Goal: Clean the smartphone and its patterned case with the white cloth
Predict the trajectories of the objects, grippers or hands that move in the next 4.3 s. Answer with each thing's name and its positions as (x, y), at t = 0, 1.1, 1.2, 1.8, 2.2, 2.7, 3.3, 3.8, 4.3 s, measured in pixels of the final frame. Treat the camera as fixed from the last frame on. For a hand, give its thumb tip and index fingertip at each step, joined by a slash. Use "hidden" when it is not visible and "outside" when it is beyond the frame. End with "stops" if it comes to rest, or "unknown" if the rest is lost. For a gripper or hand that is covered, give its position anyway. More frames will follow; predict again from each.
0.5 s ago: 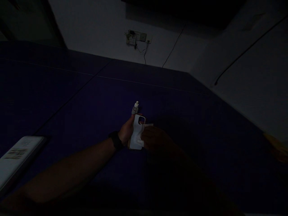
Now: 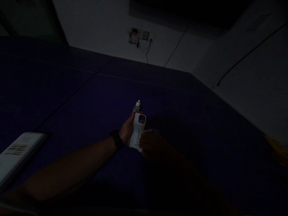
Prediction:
patterned phone case: hidden (136, 137) (136, 137) (137, 138) (136, 138) (136, 139) (136, 140) (135, 141) (137, 132)
white cloth: (141, 140) (145, 127) (144, 128) (143, 130) (144, 127) (144, 126) (148, 123) (143, 131) (140, 136)
right hand: (141, 148)/(142, 149) (152, 132)/(146, 131) (147, 135)/(141, 133) (140, 140)/(137, 139) (141, 140)/(138, 139) (141, 141)/(138, 139) (143, 136)/(140, 134) (140, 142)/(137, 141) (139, 146)/(136, 147)

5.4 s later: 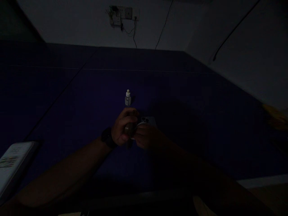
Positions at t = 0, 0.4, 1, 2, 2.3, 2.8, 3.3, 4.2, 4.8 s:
patterned phone case: (130, 128) (130, 131) (125, 125) (126, 118) (135, 118) (128, 130) (129, 137) stops
white cloth: (139, 126) (136, 134) (139, 126) (142, 130) (151, 118) (143, 119) (137, 128) (138, 132) (143, 127)
left hand: (126, 142)/(138, 121) (125, 144)/(139, 123) (114, 135)/(121, 112) (117, 136)/(112, 105) (112, 101)/(129, 94) (134, 109)/(144, 116) (138, 114)/(144, 118) (139, 116)/(145, 120) (138, 116)/(144, 121)
right hand: (133, 140)/(131, 142) (134, 142)/(132, 143) (142, 133)/(137, 135) (136, 133)/(136, 132) (148, 122)/(143, 123) (142, 125)/(138, 125) (134, 139)/(134, 140) (135, 137)/(134, 138) (131, 143)/(132, 145)

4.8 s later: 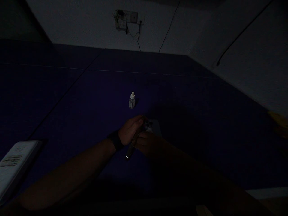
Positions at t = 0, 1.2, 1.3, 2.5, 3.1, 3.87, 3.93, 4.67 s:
white cloth: (147, 130) (143, 133) (143, 130) (145, 127) (146, 127) (143, 131) (142, 131) (142, 136)
right hand: (135, 147)/(135, 148) (141, 136)/(137, 138) (143, 133)/(138, 134) (139, 139)/(138, 139) (138, 140)/(137, 141) (136, 145)/(136, 146) (136, 147)/(135, 147) (133, 152)/(135, 154)

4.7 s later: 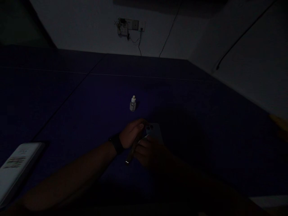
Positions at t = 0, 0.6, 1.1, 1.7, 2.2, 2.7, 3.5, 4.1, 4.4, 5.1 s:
patterned phone case: (135, 146) (134, 145) (133, 134) (133, 128) (128, 138) (132, 139) stops
white cloth: (142, 139) (140, 139) (139, 139) (143, 128) (142, 128) (142, 133) (144, 128) (143, 128) hidden hidden
left hand: (145, 123)/(149, 128) (143, 121)/(149, 127) (135, 117)/(141, 114) (129, 131)/(136, 114) (131, 163)/(134, 125) (132, 162)/(135, 126) (132, 162)/(136, 127) (132, 163)/(137, 127) (131, 163)/(137, 128) (132, 164)/(138, 129)
right hand: (133, 155)/(136, 157) (136, 148)/(136, 149) (133, 149)/(134, 151) (135, 141)/(135, 141) (135, 143)/(134, 143) (132, 149)/(133, 151) (135, 142)/(135, 143) (134, 142)/(134, 143) (133, 149)/(133, 150) (132, 150)/(131, 150)

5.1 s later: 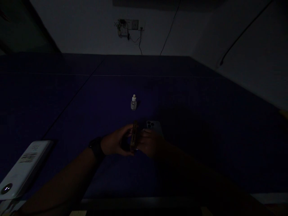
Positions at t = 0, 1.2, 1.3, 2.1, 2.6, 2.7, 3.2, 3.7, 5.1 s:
patterned phone case: (134, 137) (135, 136) (135, 137) (133, 144) (131, 142) stops
white cloth: hidden (132, 146) (133, 147) (149, 123) (147, 127) (146, 128) (152, 127) (148, 130) (137, 148)
left hand: (134, 160)/(139, 127) (133, 159)/(139, 126) (133, 159)/(139, 126) (127, 142)/(140, 128) (122, 134)/(140, 136) (121, 133)/(140, 133) (127, 165)/(124, 122) (127, 162)/(126, 123) (128, 164)/(127, 124)
right hand: (134, 147)/(133, 147) (133, 149)/(132, 150) (134, 150)/(132, 151) (152, 127)/(144, 126) (150, 131)/(143, 130) (149, 132)/(142, 132) (158, 133)/(148, 131) (152, 135)/(144, 133) (140, 161)/(135, 160)

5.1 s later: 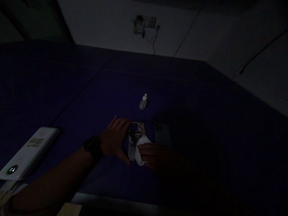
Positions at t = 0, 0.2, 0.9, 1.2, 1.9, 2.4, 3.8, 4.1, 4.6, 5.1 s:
white cloth: (142, 149) (147, 148) (145, 145) (145, 146) (145, 145) (146, 151) (142, 141) (139, 143) (142, 138) (145, 141)
right hand: (144, 164)/(139, 162) (148, 161)/(141, 158) (146, 159)/(141, 159) (147, 159)/(140, 157) (146, 158)/(141, 157) (145, 160)/(145, 162) (144, 146)/(140, 145) (142, 146)/(139, 146) (144, 142)/(140, 143) (145, 143)/(142, 144)

